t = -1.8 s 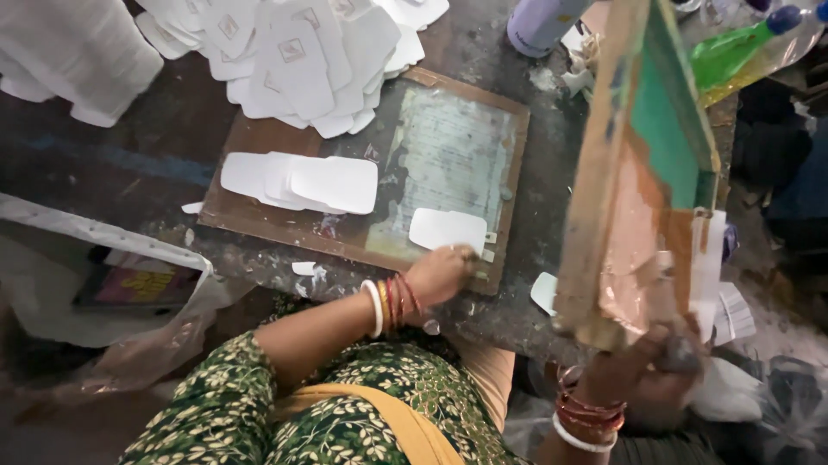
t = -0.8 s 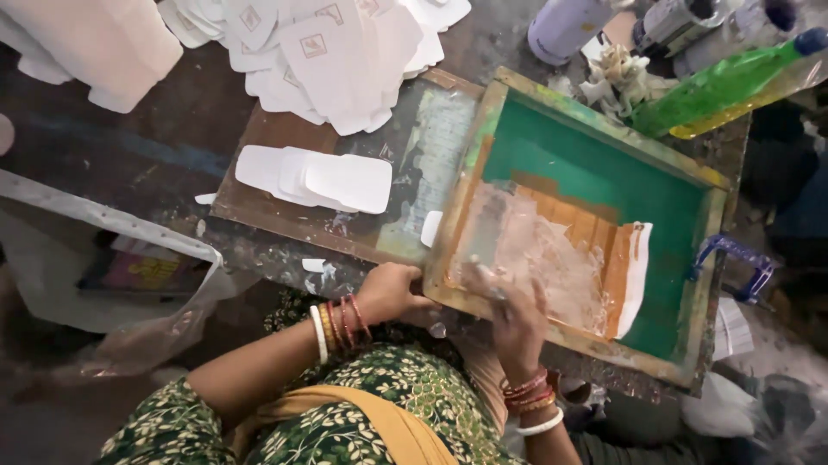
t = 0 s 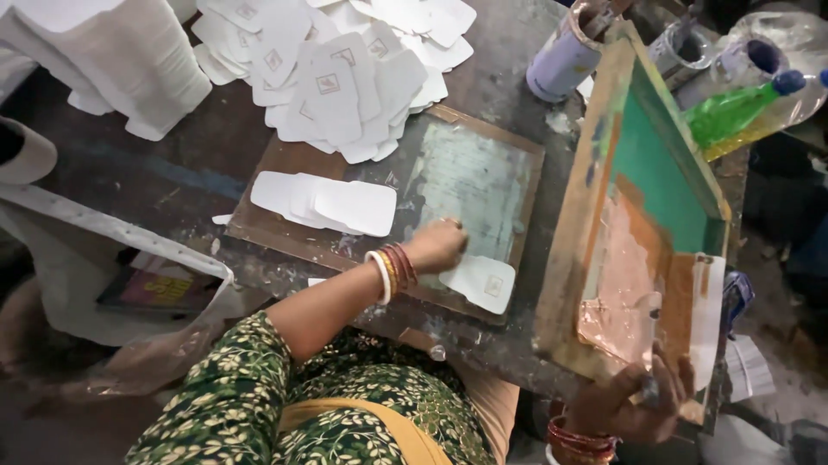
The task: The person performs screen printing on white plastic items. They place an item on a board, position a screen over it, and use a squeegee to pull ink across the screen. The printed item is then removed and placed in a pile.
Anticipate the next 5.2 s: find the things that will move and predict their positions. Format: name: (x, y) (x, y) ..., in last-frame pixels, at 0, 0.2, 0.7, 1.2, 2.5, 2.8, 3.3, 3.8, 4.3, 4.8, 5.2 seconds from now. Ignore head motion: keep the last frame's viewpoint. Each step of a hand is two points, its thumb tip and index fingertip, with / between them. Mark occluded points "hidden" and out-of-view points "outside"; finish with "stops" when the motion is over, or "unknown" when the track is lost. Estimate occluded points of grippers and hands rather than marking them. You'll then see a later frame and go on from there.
wooden printing screen with green mesh: (640, 226) (648, 215) (652, 214) (663, 221) (575, 250) (574, 247) (624, 235) (638, 220) (646, 213) (666, 225) (591, 240)
ink-covered squeegee: (647, 355) (668, 355) (682, 366) (694, 361) (479, 247) (485, 308) (598, 332) (637, 363) (664, 354) (690, 363) (543, 325)
flat white plastic piece: (479, 280) (476, 248) (326, 34) (326, 34) (326, 34) (326, 34) (326, 34) hidden hidden hidden hidden
flat white plastic piece: hidden hidden (351, 205) (431, 242) (430, 249) (430, 249) (469, 271) (317, 37) stops
flat white plastic piece: hidden hidden hidden hidden hidden hidden hidden (350, 205) (430, 249) (455, 257) (434, 251)
left hand: (459, 254)/(459, 244) (452, 223)/(457, 218) (380, 228)/(377, 214) (450, 276)/(459, 267) (425, 326)/(403, 306) (437, 339)/(413, 322) (445, 242)/(445, 240) (375, 236)/(374, 218) (448, 284)/(459, 269) (468, 294)/(482, 285) (453, 320)/(452, 322)
right hand: (644, 366)/(653, 358) (661, 373)/(672, 367) (678, 385)/(699, 383) (689, 383)/(709, 378) (480, 273)/(474, 256) (491, 324)/(486, 308) (605, 347)/(614, 339) (631, 370)/(646, 362) (657, 373)/(674, 368) (682, 382)/(696, 376) (537, 316)/(545, 307)

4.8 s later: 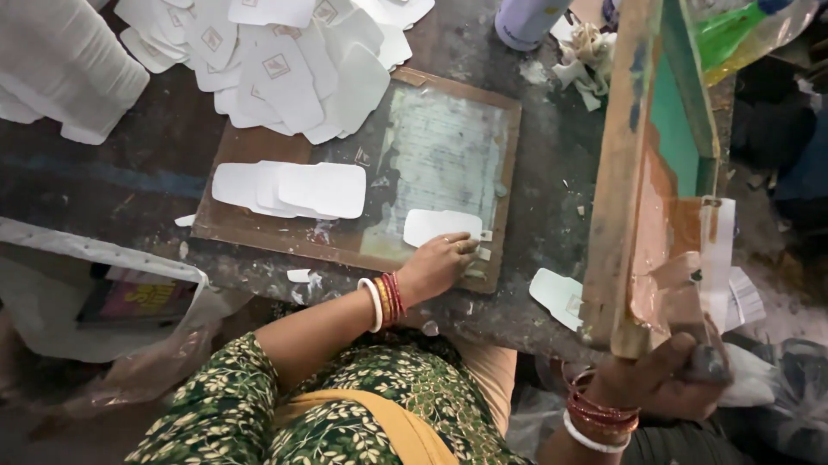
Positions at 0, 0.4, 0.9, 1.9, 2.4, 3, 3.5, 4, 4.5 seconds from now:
wooden printing screen with green mesh: (660, 174) (582, 198) (563, 213) (647, 167) (650, 173) (654, 180) (661, 163) (650, 174) (666, 167)
ink-covered squeegee: (690, 316) (538, 290) (464, 227) (667, 318) (668, 320) (670, 323) (691, 315) (670, 312) (673, 312)
small stack of blank white plastic pieces: (288, 189) (288, 189) (288, 189) (288, 189) (288, 189) (301, 200) (323, 201) (330, 197) (330, 197)
flat white plastic piece: (442, 230) (417, 227) (417, 227) (410, 26) (364, 55) (315, 2) stops
flat white plastic piece: hidden hidden hidden hidden hidden hidden (364, 200) (428, 216) (441, 229)
left hand: (462, 265)/(475, 254) (447, 294)/(447, 296) (417, 306)/(394, 293) (386, 69)/(368, 61) (360, 92)/(357, 89) (287, 158)/(259, 138) (406, 223)/(398, 193) (441, 256)/(460, 241) (460, 264)/(469, 257)
right hand: (682, 336)/(696, 328) (531, 283)/(539, 272) (469, 259)/(463, 243) (654, 334)/(656, 315) unknown

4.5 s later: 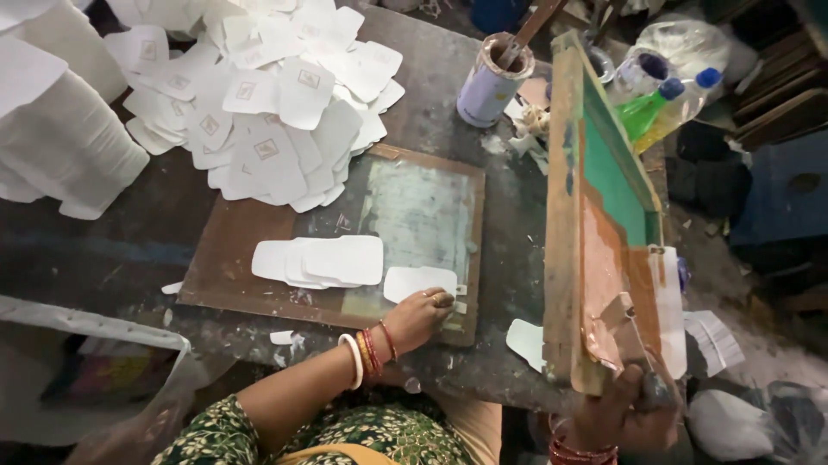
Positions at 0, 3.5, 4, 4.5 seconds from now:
wooden printing screen with green mesh: (605, 220) hidden (530, 274) (525, 276)
ink-covered squeegee: (634, 349) hidden (449, 275) (441, 338)
flat white plastic piece: (420, 285) (281, 117) stops
flat white plastic piece: hidden (419, 283) (391, 290) (391, 290)
left hand: (443, 320)/(451, 312) (443, 316)/(449, 310) (410, 362)/(388, 347) (407, 372)/(383, 355)

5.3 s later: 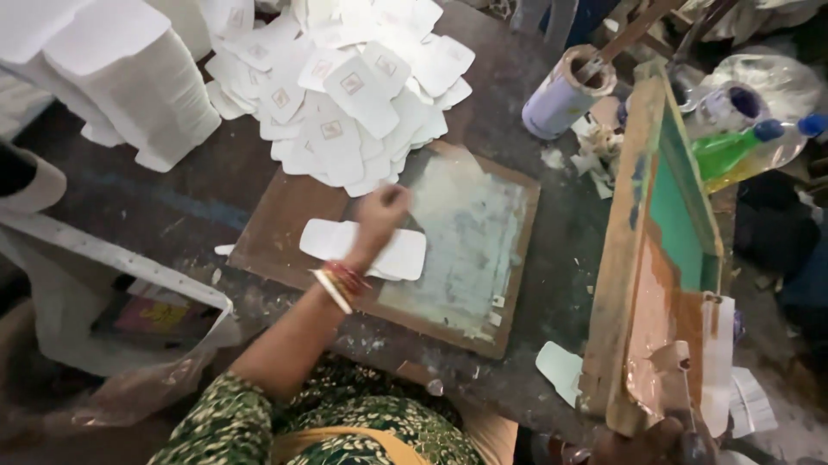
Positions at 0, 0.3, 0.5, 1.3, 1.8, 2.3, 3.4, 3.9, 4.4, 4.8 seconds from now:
wooden printing screen with green mesh: hidden hidden hidden (661, 257) (651, 257) (568, 284) hidden hidden (672, 255) (667, 265)
ink-covered squeegee: hidden hidden hidden (684, 398) (656, 382) (492, 276) hidden hidden (712, 405) (709, 420)
flat white plastic piece: (442, 183) (343, 90) (343, 90) (343, 90) (343, 90) (343, 90) hidden hidden hidden hidden
flat white plastic piece: hidden (381, 244) (378, 248) (453, 277) (446, 292) (426, 273) (475, 300) (345, 93) stops
flat white plastic piece: hidden hidden hidden hidden hidden hidden hidden (369, 250) (365, 247) (425, 286)
left hand: (407, 198)/(407, 197) (410, 284)/(413, 257) (410, 272)/(412, 253) (468, 319)/(475, 312) (464, 341)/(471, 340) (427, 353)/(405, 334) (457, 277)/(459, 270) (402, 285)/(398, 254) (398, 280)/(403, 272) (438, 324)/(452, 304)

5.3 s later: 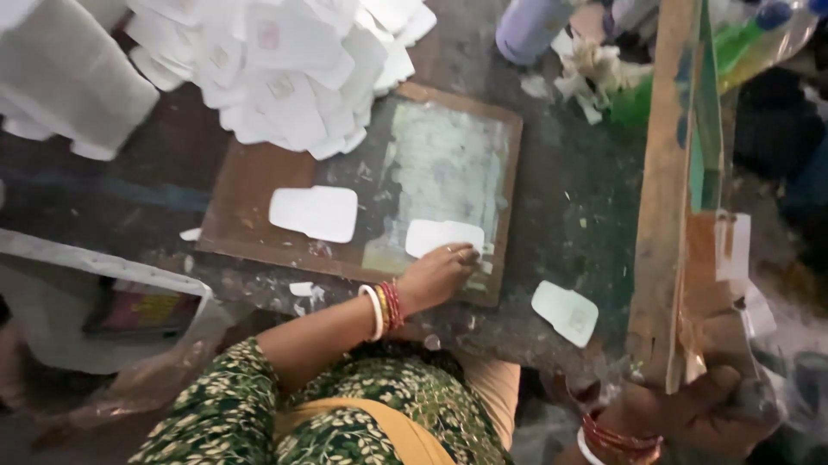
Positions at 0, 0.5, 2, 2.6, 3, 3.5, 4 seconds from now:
wooden printing screen with green mesh: (679, 187) hidden (616, 189) (647, 181) (643, 181) (564, 220) (554, 216)
ink-covered squeegee: (731, 346) hidden (620, 318) (684, 325) (681, 325) (492, 265) (459, 267)
flat white plastic piece: (444, 240) (441, 229) (405, 124) (316, 24) (316, 24) (316, 24) hidden
flat white plastic piece: (313, 212) (313, 212) (313, 212) (423, 214) (441, 242) (412, 236) (412, 236)
left hand: (462, 277)/(476, 268) (460, 286)/(456, 287) (374, 169)/(366, 154) (447, 251)/(460, 239) (461, 280)/(476, 270) (432, 307)/(424, 302) (422, 316)/(400, 306)

